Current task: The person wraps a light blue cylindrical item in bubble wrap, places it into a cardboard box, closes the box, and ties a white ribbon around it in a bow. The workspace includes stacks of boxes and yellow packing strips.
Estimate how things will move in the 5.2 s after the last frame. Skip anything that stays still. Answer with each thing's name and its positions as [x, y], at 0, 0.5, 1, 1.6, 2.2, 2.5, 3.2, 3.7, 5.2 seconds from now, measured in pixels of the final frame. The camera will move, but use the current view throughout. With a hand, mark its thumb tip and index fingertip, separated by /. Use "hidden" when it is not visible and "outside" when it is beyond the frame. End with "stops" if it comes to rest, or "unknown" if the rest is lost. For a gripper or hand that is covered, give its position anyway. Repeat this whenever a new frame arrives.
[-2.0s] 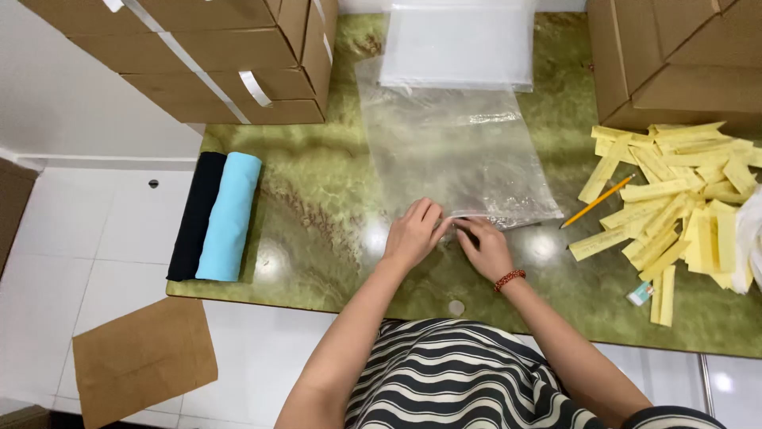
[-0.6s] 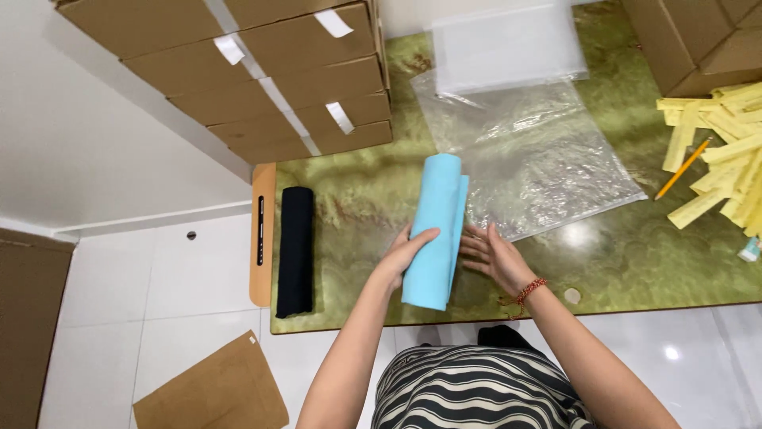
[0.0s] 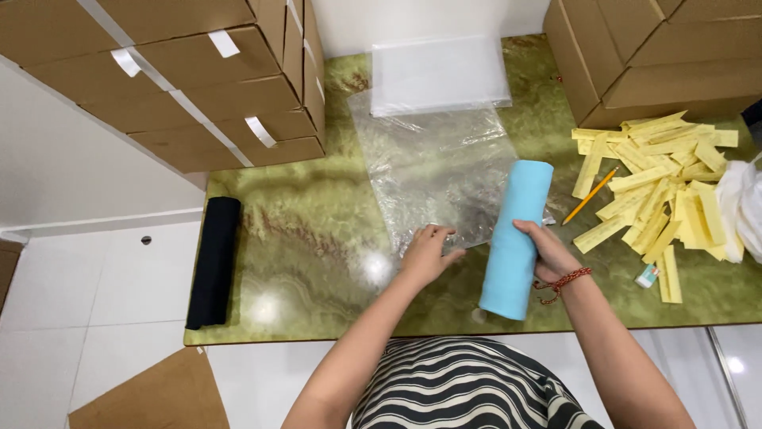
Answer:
light blue fabric roll: [516, 240] [551, 253] [537, 254] [514, 235] [473, 174] [456, 176] [464, 188] [469, 188] [411, 131]
clear plastic zip bag: [438, 173] [451, 170] [452, 169] [462, 162] [472, 172] [461, 181] [461, 194] [463, 193] [448, 189]
left hand: [462, 253]/[454, 232] [439, 251]/[443, 243] [429, 253]/[436, 246] [438, 232]/[449, 211] [467, 259]/[481, 242] [431, 271]/[414, 256] [413, 255]/[410, 259] [412, 254]/[408, 257] [404, 253]/[393, 243]
right hand: [508, 219]/[516, 217] [530, 253]/[522, 230] [519, 252]/[509, 236] [492, 208]/[497, 215] [474, 157]/[476, 170] [464, 176]/[474, 191] [513, 218]/[531, 194] [457, 220]/[449, 196] [406, 155]/[393, 142]

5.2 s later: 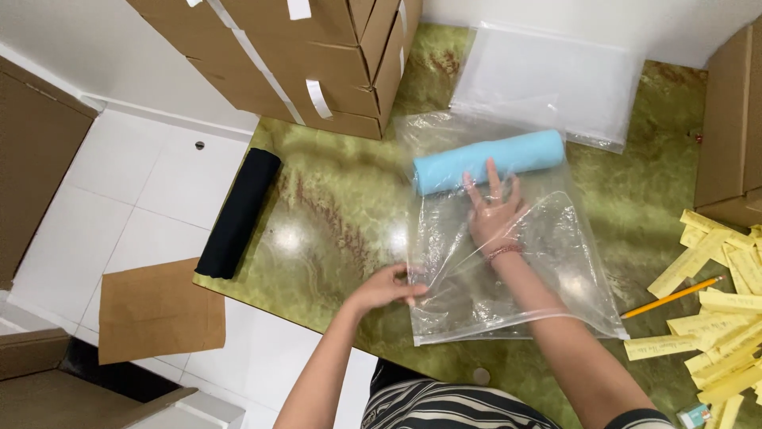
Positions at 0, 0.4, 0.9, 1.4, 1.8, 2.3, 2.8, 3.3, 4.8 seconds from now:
light blue fabric roll: [489, 162] [487, 155] [477, 119] [478, 144] stops
clear plastic zip bag: [506, 232] [508, 230] [502, 223] [496, 226] [488, 225] [486, 241] [492, 245] stops
left hand: [428, 292]/[422, 269] [426, 234]/[422, 238] [422, 239]/[418, 246] [421, 241]/[419, 242] [421, 244]/[418, 244] [409, 266]/[393, 242] [458, 208]/[444, 166] [454, 212]/[439, 182] [472, 301]/[469, 272]
right hand: [472, 184]/[463, 165] [463, 193]/[465, 171] [452, 161]/[451, 130] [515, 243]/[545, 217] [528, 312]/[553, 276] [568, 328]/[556, 344] [488, 168]/[494, 138] [455, 208]/[455, 187] [608, 315]/[602, 301]

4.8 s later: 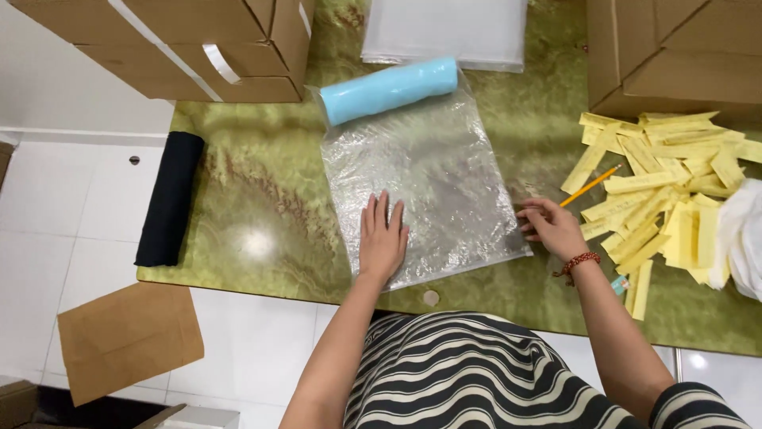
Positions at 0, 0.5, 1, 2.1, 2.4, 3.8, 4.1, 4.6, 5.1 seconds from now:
clear plastic zip bag: [419, 179] [408, 179] [404, 179] [401, 174] [397, 165] [401, 153] [402, 151] [415, 179] [409, 155]
left hand: [408, 228]/[401, 202] [498, 241]/[504, 216] [483, 198]/[484, 199] [468, 206]/[464, 212] [438, 219]/[434, 221] [349, 242]/[345, 246] [336, 240]/[335, 250] [327, 192]/[322, 195] [318, 168]/[321, 171]
right hand: [526, 213]/[521, 203] [519, 226]/[507, 215] [489, 194]/[490, 193] [482, 176]/[477, 185] [463, 179]/[463, 182] [509, 141]/[508, 168] [503, 161]/[510, 179] [498, 154]/[497, 143] [492, 128]/[493, 136]

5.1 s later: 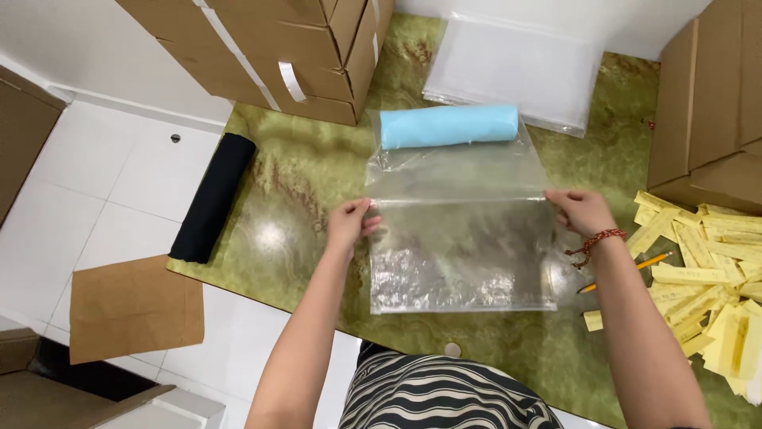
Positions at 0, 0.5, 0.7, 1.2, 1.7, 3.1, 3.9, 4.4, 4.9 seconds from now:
light blue fabric roll: [449, 126] [448, 113] [447, 124] [449, 167] [475, 219] stops
clear plastic zip bag: [460, 205] [459, 110] [460, 123] [454, 200] [460, 229] [472, 258] stops
brown cardboard box with hinged lid: hidden hidden hidden hidden hidden outside outside outside [659, 60]
left hand: [367, 200]/[368, 203] [358, 76]/[358, 91] [357, 100]/[354, 118] [366, 246]/[367, 248] [372, 270]/[367, 267] [554, 203]/[558, 199] [534, 176]/[544, 173] [654, 161]/[610, 125] [526, 134]/[479, 115]
right hand: [551, 197]/[550, 203] [579, 77]/[569, 87] [579, 105]/[574, 114] [546, 238]/[543, 238] [544, 282]/[546, 281] outside outside outside/[756, 170] [643, 169]/[648, 178]

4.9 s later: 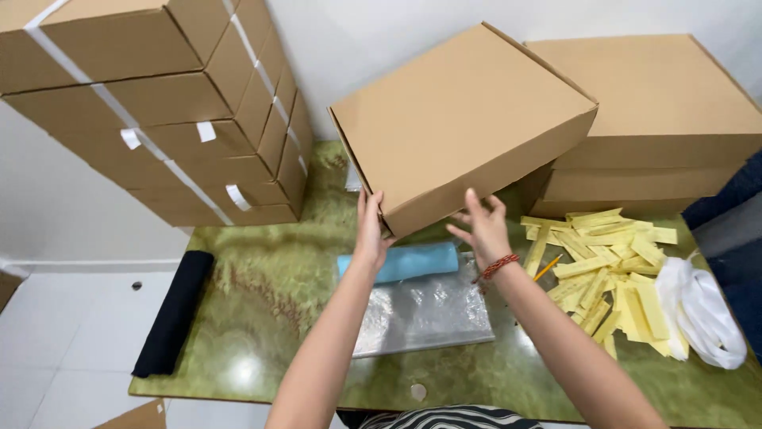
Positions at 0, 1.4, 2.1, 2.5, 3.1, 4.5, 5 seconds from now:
light blue fabric roll: [399, 262] [399, 262] [399, 262] [399, 262] [399, 262] [420, 295] [425, 306]
clear plastic zip bag: [417, 300] [417, 300] [417, 300] [417, 300] [411, 308] [426, 331] [428, 343]
brown cardboard box with hinged lid: [462, 129] [421, 164] [409, 190] stops
left hand: [382, 182]/[362, 183] [326, 199]/[323, 207] [311, 238]/[315, 239] [316, 297]/[322, 307] [339, 334]/[324, 324] [360, 292]/[350, 288] [370, 328]/[347, 305]
right hand: [468, 188]/[490, 198] [430, 51]/[427, 66] [415, 124]/[408, 130] [504, 238]/[505, 227] [473, 316]/[484, 317] [468, 287]/[481, 284] [477, 312]/[490, 306]

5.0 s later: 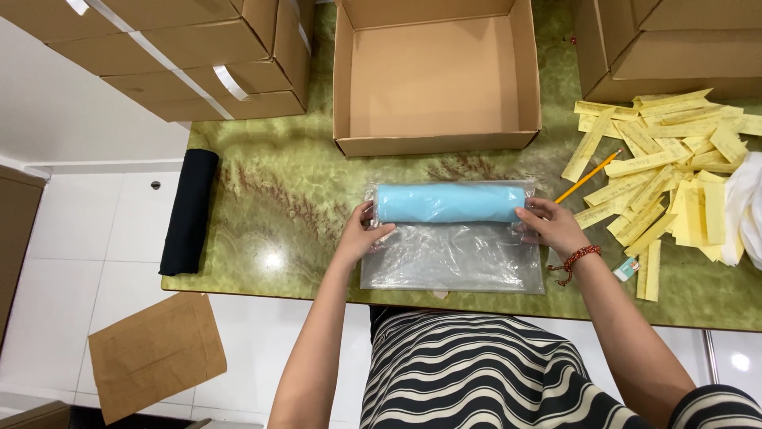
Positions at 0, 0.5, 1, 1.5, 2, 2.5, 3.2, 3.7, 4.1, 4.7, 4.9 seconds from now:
light blue fabric roll: [450, 203] [447, 201] [449, 200] [452, 79] [443, 77] [441, 94] [441, 94] [441, 94] hidden hidden hidden
clear plastic zip bag: [452, 238] [449, 234] [450, 235] [453, 120] [447, 102] [445, 104] [439, 133] [439, 133] [439, 133] [439, 133] hidden
brown cardboard box with hinged lid: [436, 76] [436, 76] [436, 76] [436, 76] [436, 76] [436, 76] [446, 61] [442, 76] [442, 108] [435, 104] [434, 105]
left hand: [394, 225]/[369, 202] [385, 200]/[361, 202] [386, 206]/[376, 203] [354, 78]/[348, 69] [378, 65]/[364, 53] [375, 83]/[366, 57] [345, 140]/[341, 134] [339, 155]/[323, 147] [326, 141]/[292, 111] [305, 186]/[294, 158] [309, 184]/[308, 165]
right hand: [513, 209]/[526, 203] [518, 202]/[544, 198] [503, 199]/[516, 208] [525, 51]/[529, 59] [488, 27]/[502, 28] outside outside [565, 35]/[572, 3] [573, 127]/[566, 109] [590, 160]/[567, 139] [567, 171]/[547, 164]

